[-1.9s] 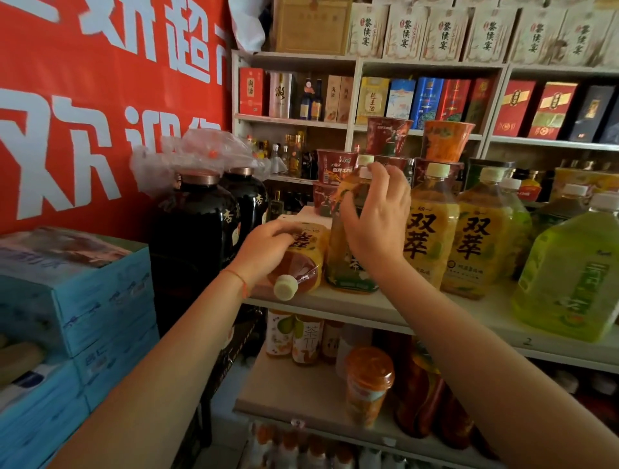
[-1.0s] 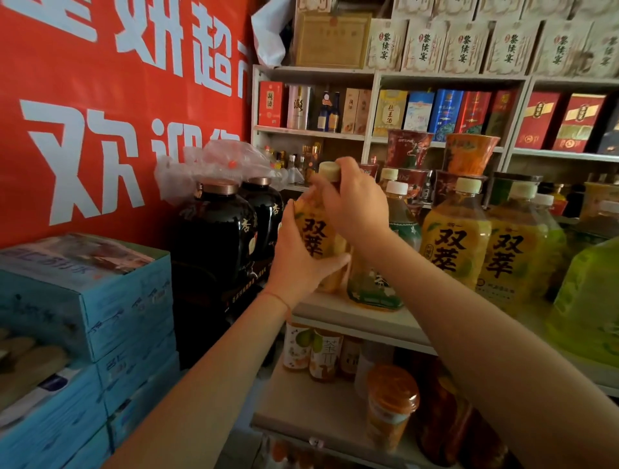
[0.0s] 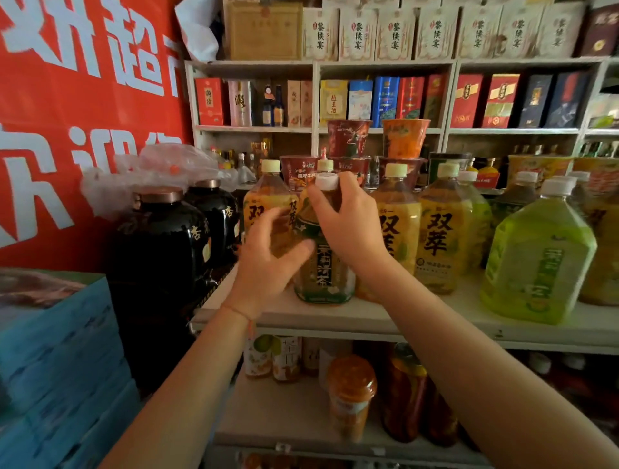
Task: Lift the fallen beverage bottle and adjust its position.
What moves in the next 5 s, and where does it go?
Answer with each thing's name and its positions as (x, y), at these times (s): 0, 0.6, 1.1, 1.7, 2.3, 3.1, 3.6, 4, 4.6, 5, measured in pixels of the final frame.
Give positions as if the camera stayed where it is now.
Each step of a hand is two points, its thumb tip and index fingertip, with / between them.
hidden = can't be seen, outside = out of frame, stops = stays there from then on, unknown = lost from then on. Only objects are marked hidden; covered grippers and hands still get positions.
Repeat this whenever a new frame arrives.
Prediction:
yellow-label tea bottle: hidden hidden outside outside outside outside outside outside (568, 238) (350, 227)
dark green jasmine tea bottle: (324, 242) (419, 245) outside outside outside (604, 260) (588, 257) outside (595, 265) (595, 265)
left hand: (310, 242)/(294, 212) (448, 239)/(390, 201) (614, 206)/(565, 200) (584, 240)/(521, 205) outside/(585, 194) outside outside outside outside/(601, 200) (406, 274)/(315, 214)
right hand: (310, 186)/(326, 194) (421, 171)/(414, 186) outside outside outside outside outside outside outside (367, 204)/(386, 159)

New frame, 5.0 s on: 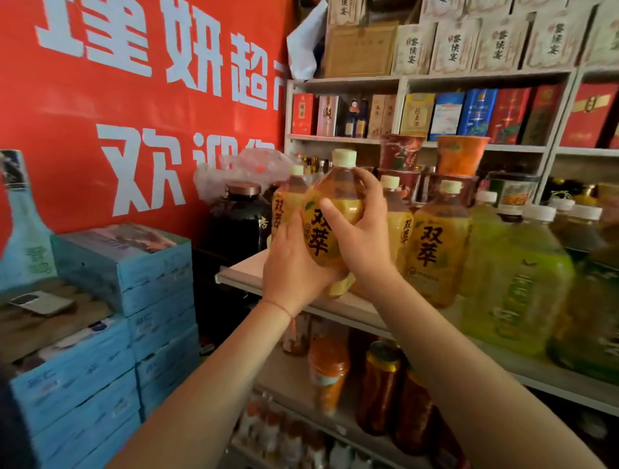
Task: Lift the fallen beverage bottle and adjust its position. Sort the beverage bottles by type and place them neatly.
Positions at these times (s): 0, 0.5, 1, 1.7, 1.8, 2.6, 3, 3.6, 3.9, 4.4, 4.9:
yellow-label tea bottle: (332, 222) (314, 229) (304, 233) (304, 233) (304, 233) (304, 233) (315, 229) (290, 229) (286, 229) (286, 231) (293, 232)
yellow-label tea bottle: outside outside outside outside outside outside (419, 237) (321, 226) stops
left hand: (356, 263)/(301, 207) (332, 260)/(285, 213) (527, 246)/(516, 221) outside outside outside (339, 231)/(304, 209) (304, 236)/(261, 188) (293, 238)/(257, 194) (289, 218)/(262, 196) (276, 203)/(297, 224)
right hand: (323, 201)/(353, 168) (305, 205)/(329, 177) outside/(602, 192) outside outside outside (412, 194)/(447, 176) (315, 201)/(359, 184) (318, 213)/(355, 196) (314, 219)/(352, 202) (314, 232)/(355, 208)

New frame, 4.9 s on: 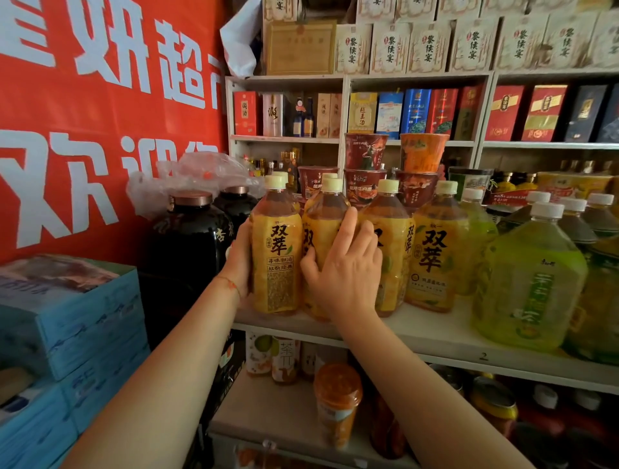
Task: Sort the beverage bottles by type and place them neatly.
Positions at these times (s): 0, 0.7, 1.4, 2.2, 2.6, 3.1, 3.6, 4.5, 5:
yellow-label tea bottle: (389, 249) (389, 249) (382, 245) (406, 242) (406, 242) (406, 242) (406, 242) hidden hidden
yellow-label tea bottle: (436, 250) (436, 250) (436, 250) (428, 246) (417, 246) (408, 257) (391, 254) (352, 254) (352, 254)
dark green jasmine tea bottle: (595, 295) (595, 295) (595, 295) (595, 295) (595, 295) (595, 295) (595, 295) (612, 292) outside
light green tea bottle: (528, 280) (528, 280) (528, 280) (528, 280) (528, 280) (528, 280) (528, 280) (521, 273) (497, 271)
left hand: (259, 217)/(281, 239) (295, 256)/(271, 230) (349, 245)/(333, 204) (373, 259)/(377, 212) (369, 259)/(376, 217) (373, 237)/(365, 208) (425, 265)/(383, 207) (571, 257)/(521, 212) (550, 271)/(493, 219)
right hand: (313, 249)/(355, 217) (299, 293)/(351, 222) (361, 281)/(401, 267) (417, 245)/(474, 226) (399, 265)/(447, 247) (393, 284)/(428, 264) (389, 291)/(410, 271) outside outside

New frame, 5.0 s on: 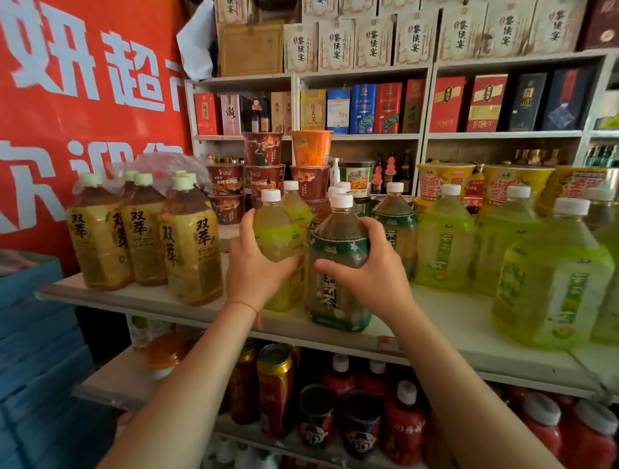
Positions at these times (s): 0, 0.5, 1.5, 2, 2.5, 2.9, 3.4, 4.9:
dark green jasmine tea bottle: (339, 266) (297, 260) (309, 262) stops
light green tea bottle: (275, 251) (225, 230) outside outside (609, 294) (571, 287) (580, 288) (540, 287)
light green tea bottle: (552, 277) (552, 277) (540, 274) (534, 273) (486, 260) (471, 235) stops
light green tea bottle: (607, 280) (607, 280) (607, 280) (607, 280) (607, 280) (607, 280) (607, 280) (598, 272)
left hand: (301, 250)/(256, 206) (244, 224)/(200, 172) outside/(600, 206) (612, 289)/(530, 222) (541, 272)/(492, 215) (587, 252)/(549, 225) outside/(560, 229) outside/(514, 222)
right hand: (313, 262)/(354, 217) (278, 247)/(317, 220) (608, 251)/outside outside outside/(613, 223) (579, 264)/(571, 216) outside (573, 273)/outside

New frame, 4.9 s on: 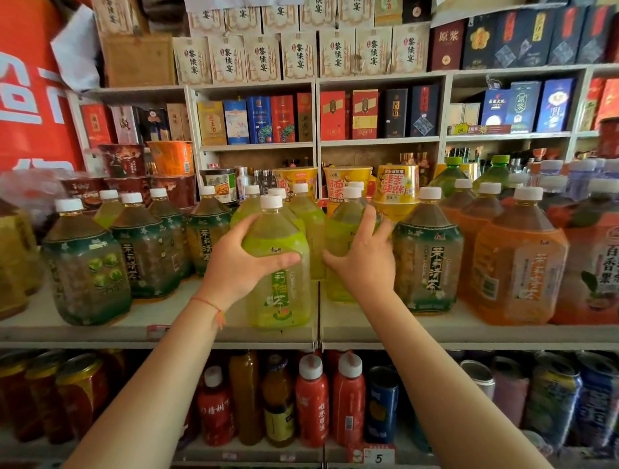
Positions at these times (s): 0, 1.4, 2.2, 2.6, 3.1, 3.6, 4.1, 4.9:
dark green jasmine tea bottle: (85, 266) (85, 266) (85, 266) (85, 266) (51, 265) (46, 262) (51, 263) (72, 263)
dark green jasmine tea bottle: hidden (353, 235) (388, 232) stops
light green tea bottle: (348, 248) (303, 222) stops
left hand: (303, 257)/(264, 213) (291, 204)/(280, 195) (264, 219)/(269, 217) (104, 242)/(50, 219) (76, 257)/(37, 234) (65, 250)/(36, 236) (50, 237)/(63, 233) (76, 239)/(86, 231)
right hand: (322, 250)/(370, 206) (352, 192)/(351, 185) (304, 176)/(305, 179) (153, 244)/(156, 229) (136, 263)/(174, 238) (132, 268)/(174, 244) (126, 244)/(178, 214) (114, 253)/(169, 223)

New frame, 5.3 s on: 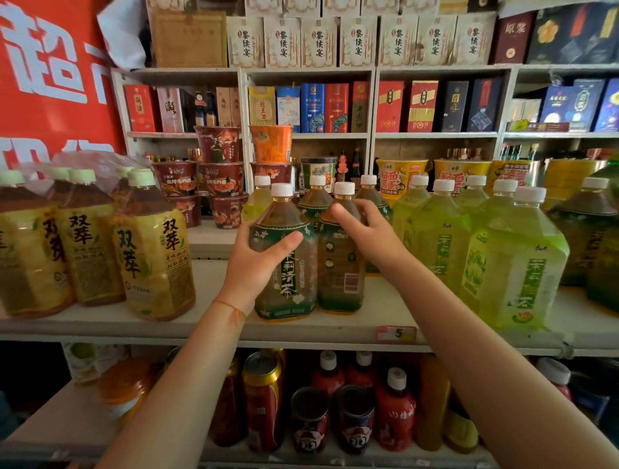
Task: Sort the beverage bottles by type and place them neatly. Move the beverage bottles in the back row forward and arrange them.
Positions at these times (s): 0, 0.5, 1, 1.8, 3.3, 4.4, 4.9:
dark green jasmine tea bottle: (284, 255) (284, 254) (287, 254) (478, 239) outside outside hidden
dark green jasmine tea bottle: (341, 250) (342, 248) (344, 249) (516, 249) (538, 257) stops
left hand: (301, 236)/(275, 217) (299, 236)/(275, 217) (307, 236)/(280, 214) (508, 191)/(460, 181) outside (577, 235)/(551, 216) (307, 244)/(310, 241)
right hand: (327, 206)/(344, 203) (325, 200)/(339, 199) (318, 202)/(338, 199) (589, 147)/(566, 183) outside (589, 174)/(572, 180) (351, 220)/(347, 200)

